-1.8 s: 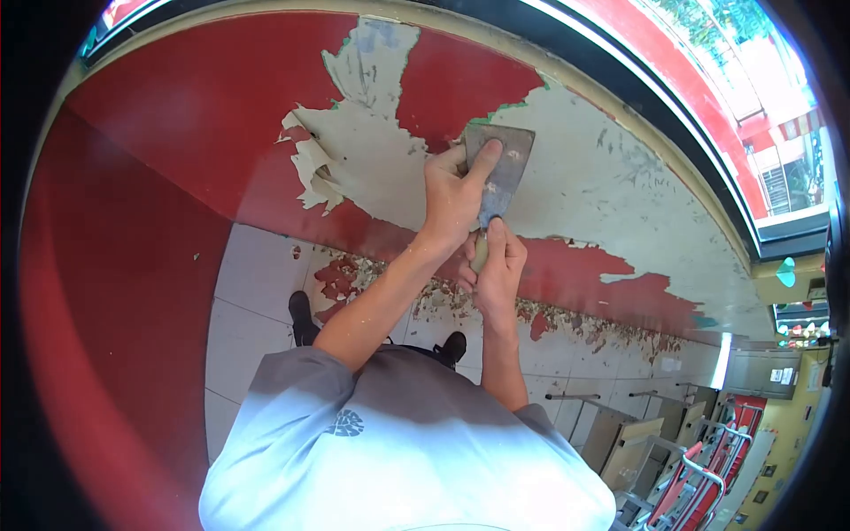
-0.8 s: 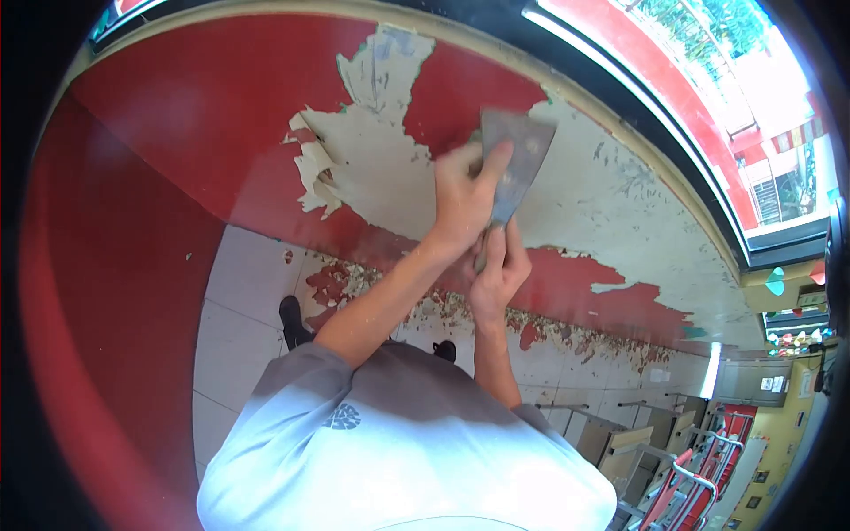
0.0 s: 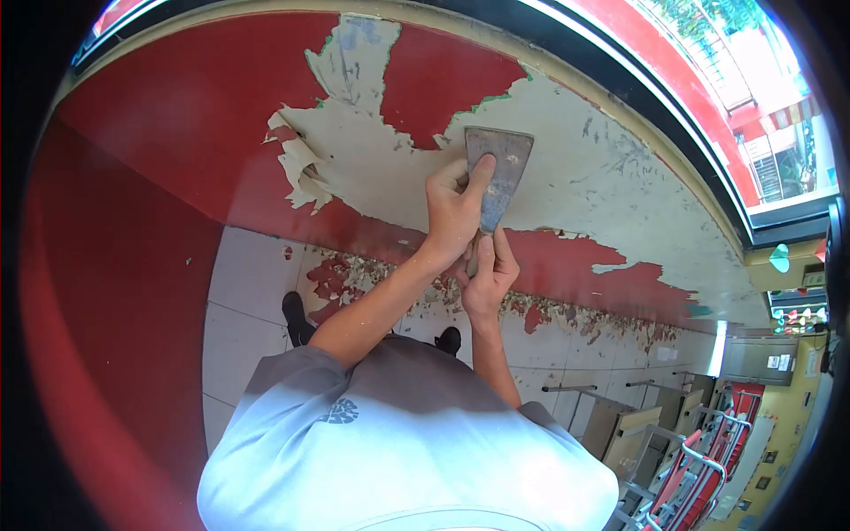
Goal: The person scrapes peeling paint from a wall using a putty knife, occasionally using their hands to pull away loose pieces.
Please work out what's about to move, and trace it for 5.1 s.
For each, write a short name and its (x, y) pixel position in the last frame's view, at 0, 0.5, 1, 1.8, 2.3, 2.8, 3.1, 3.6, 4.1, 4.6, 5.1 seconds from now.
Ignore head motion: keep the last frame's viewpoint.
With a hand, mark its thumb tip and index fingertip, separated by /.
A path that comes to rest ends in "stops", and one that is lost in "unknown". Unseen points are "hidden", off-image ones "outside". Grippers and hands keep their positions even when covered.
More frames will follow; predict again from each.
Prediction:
metal putty knife: (495, 192) (497, 177) (500, 181) (506, 176) (511, 177) (523, 173) (510, 185) (515, 165) (519, 162) (523, 167) (513, 181)
left hand: (488, 160)/(492, 186) (488, 147)/(489, 171) (498, 140)/(495, 168) (507, 130)/(509, 154) (518, 122)/(520, 144) (527, 127)/(523, 160) (514, 138)/(517, 165) (513, 127)/(517, 135) (516, 111)/(521, 121) (528, 111)/(529, 135) (506, 126)/(517, 143)
right hand: (488, 240)/(481, 216) (488, 227)/(483, 201) (489, 226)/(483, 202) (491, 221)/(488, 194) (504, 219)/(492, 194) (512, 219)/(506, 188) (508, 231)/(498, 203) (508, 212)/(507, 182) (507, 213)/(506, 183) (514, 215)/(508, 182) (504, 231)/(504, 199)

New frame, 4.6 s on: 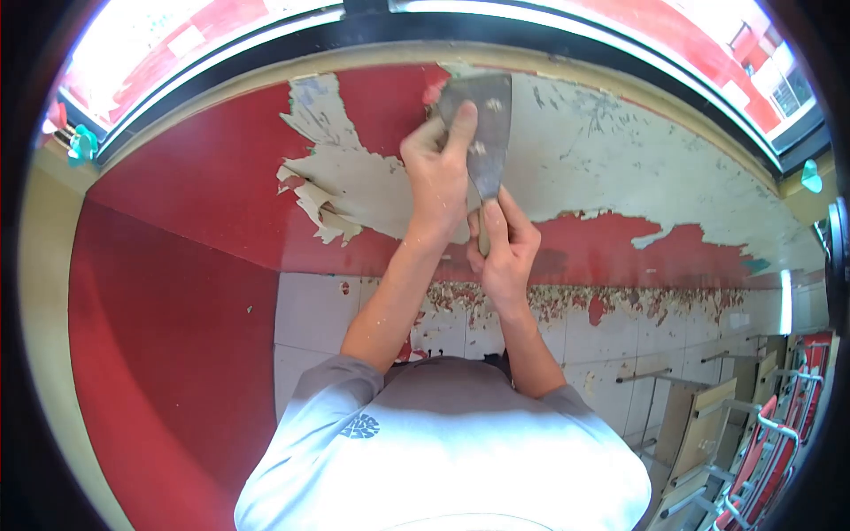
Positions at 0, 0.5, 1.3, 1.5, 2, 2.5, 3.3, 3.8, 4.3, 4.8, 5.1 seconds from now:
metal putty knife: (485, 157) (483, 173) (554, 243) (568, 253) (552, 240) (477, 180) (478, 175) (477, 167) (471, 166) (468, 156) (450, 133)
pale paint flake: hidden (433, 41) (424, 43) (424, 92) hidden hidden hidden hidden hidden hidden hidden
left hand: (464, 104)/(480, 125) (451, 125)/(472, 136) (430, 65)/(416, 62) (422, 111)/(414, 109) (432, 205)/(427, 187) (453, 156)/(471, 159) (456, 146)/(472, 156) (455, 143)/(469, 156) (451, 134)/(466, 145) (442, 118)/(458, 135) (417, 101)/(443, 114)
right hand: (492, 204)/(482, 175) (493, 222)/(488, 192) (550, 286)/(547, 260) (562, 296)/(560, 270) (548, 282)/(546, 256) (485, 223)/(481, 197) (493, 222)/(484, 199) (490, 215)/(482, 192) unknown

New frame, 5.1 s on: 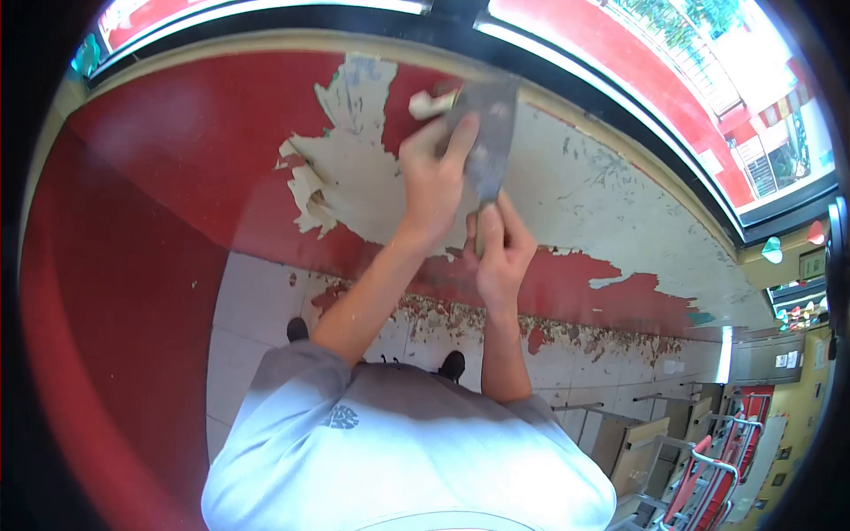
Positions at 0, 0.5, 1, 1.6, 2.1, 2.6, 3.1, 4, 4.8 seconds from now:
metal putty knife: (487, 157) (460, 268) (473, 228) (470, 219) (467, 220) (467, 224) (466, 222) (463, 210) (465, 219)
left hand: (469, 119)/(484, 138) (453, 253)/(464, 263) (437, 214)/(448, 216) (452, 196)/(466, 204) (447, 195)/(460, 205) (449, 200)/(460, 210) (447, 198)/(460, 208) (442, 186)/(454, 196) (447, 193)/(457, 202)
right hand: (498, 204)/(489, 176) (469, 297)/(475, 281) (478, 271)/(475, 251) (475, 256)/(476, 234) (472, 259)/(469, 240) (472, 262)/(469, 244) (472, 259)/(467, 244) (467, 248)/(464, 231) (469, 254)/(463, 239)

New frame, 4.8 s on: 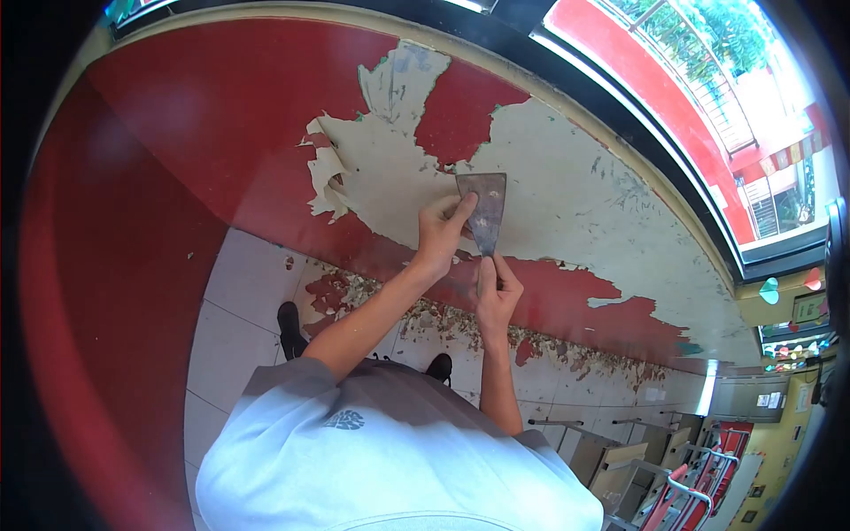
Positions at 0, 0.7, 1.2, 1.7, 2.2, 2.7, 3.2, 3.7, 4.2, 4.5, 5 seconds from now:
metal putty knife: (485, 223) (489, 203) (489, 209) (490, 208) (495, 190) (493, 192) (492, 183) (488, 178) (376, 178) (435, 264) (459, 208)
left hand: (471, 194)/(479, 205) (473, 172)/(478, 190) (474, 180)/(480, 199) (480, 188)/(480, 213) (481, 165)/(483, 192) (482, 176)/(484, 202) (481, 180)/(489, 205) (473, 171)/(484, 192) (353, 170)/(383, 178) (424, 250)/(433, 255) (449, 198)/(463, 208)
right hand: (485, 258)/(480, 242) (488, 244)/(484, 227) (488, 247)/(483, 230) (492, 245)/(481, 232) (497, 233)/(490, 215) (489, 232)/(480, 216) (491, 227)/(484, 206) (484, 223)/(477, 201) (405, 222)/(402, 194) (444, 293)/(445, 279) (473, 246)/(476, 231)

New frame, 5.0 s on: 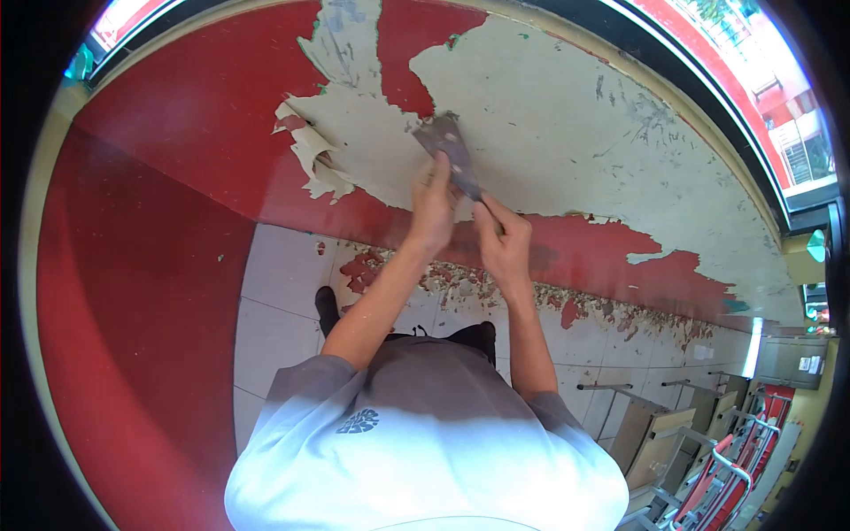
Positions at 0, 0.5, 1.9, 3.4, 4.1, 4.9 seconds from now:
metal putty knife: (457, 166) (458, 162) (473, 173) (436, 181) (386, 137) (450, 247)
left hand: (443, 156)/(461, 166) (431, 144)/(451, 158) (452, 144)/(473, 157) (418, 157)/(431, 176) (356, 112)/(377, 123) (390, 189)/(389, 182)
right hand: (478, 206)/(481, 189) (472, 205)/(463, 190) (482, 215)/(480, 196) (446, 220)/(440, 204) (406, 178)/(397, 174) (471, 281)/(461, 265)

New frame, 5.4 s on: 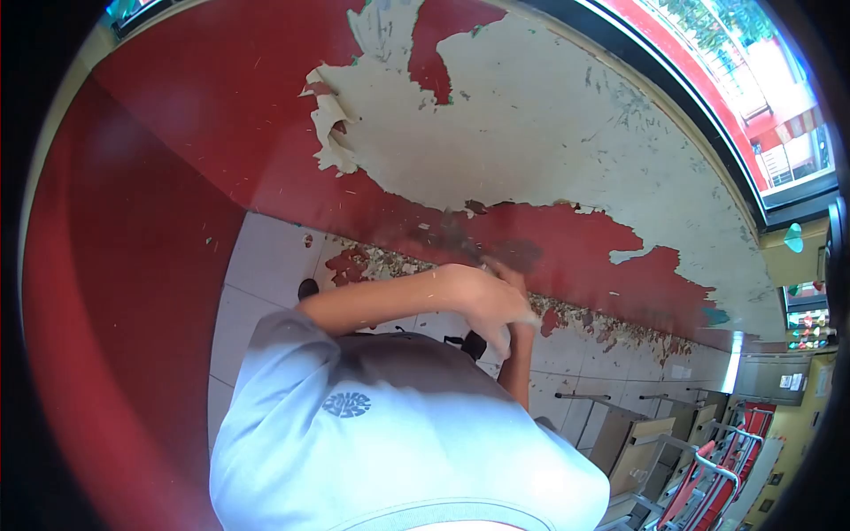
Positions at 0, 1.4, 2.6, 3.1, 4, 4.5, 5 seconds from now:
metal putty knife: (465, 247) (506, 181) (485, 133) (486, 131) (487, 133) (481, 122) (479, 120)
left hand: (521, 337)/(554, 300) (436, 226)/(437, 211) (465, 106)/(479, 113) (461, 101)/(475, 109) (465, 104)/(479, 115) (459, 96)/(472, 105) (454, 87)/(468, 98)
right hand: (485, 274)/(486, 259) (515, 222)/(510, 209) (493, 172)/(496, 152) (491, 168)/(492, 149) (492, 174)/(495, 153) (490, 166)/(492, 144) (484, 162)/(485, 140)

